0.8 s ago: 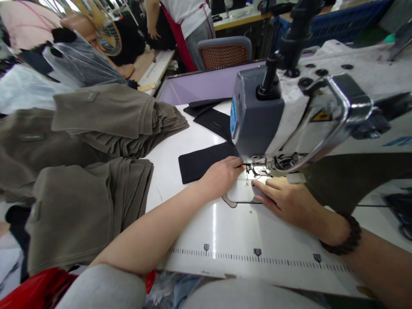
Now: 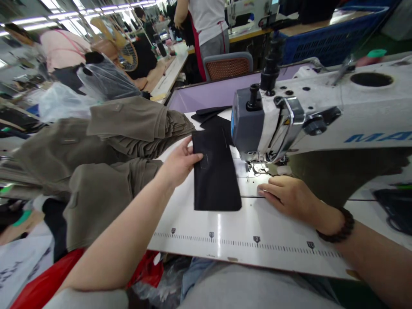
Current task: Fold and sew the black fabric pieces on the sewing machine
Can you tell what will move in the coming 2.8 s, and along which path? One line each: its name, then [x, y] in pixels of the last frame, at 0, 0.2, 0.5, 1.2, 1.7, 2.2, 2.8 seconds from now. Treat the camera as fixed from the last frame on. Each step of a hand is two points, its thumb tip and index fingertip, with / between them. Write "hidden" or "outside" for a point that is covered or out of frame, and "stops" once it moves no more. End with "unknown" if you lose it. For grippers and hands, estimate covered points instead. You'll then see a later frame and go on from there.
black rectangular fabric piece: [216, 170] [233, 187] [234, 171] [234, 160] [234, 160] [235, 163] [230, 150]
left hand: [201, 155]/[199, 134] [222, 188]/[225, 174] [246, 199]/[247, 184] [241, 185]/[245, 174] [241, 185]/[245, 173] [244, 193]/[250, 189] [243, 173]/[246, 171]
right hand: [262, 192]/[260, 192] [262, 196]/[259, 195] [260, 202]/[254, 193] [256, 197]/[252, 186] [257, 193]/[253, 184] [257, 198]/[254, 191] [255, 188]/[252, 179]

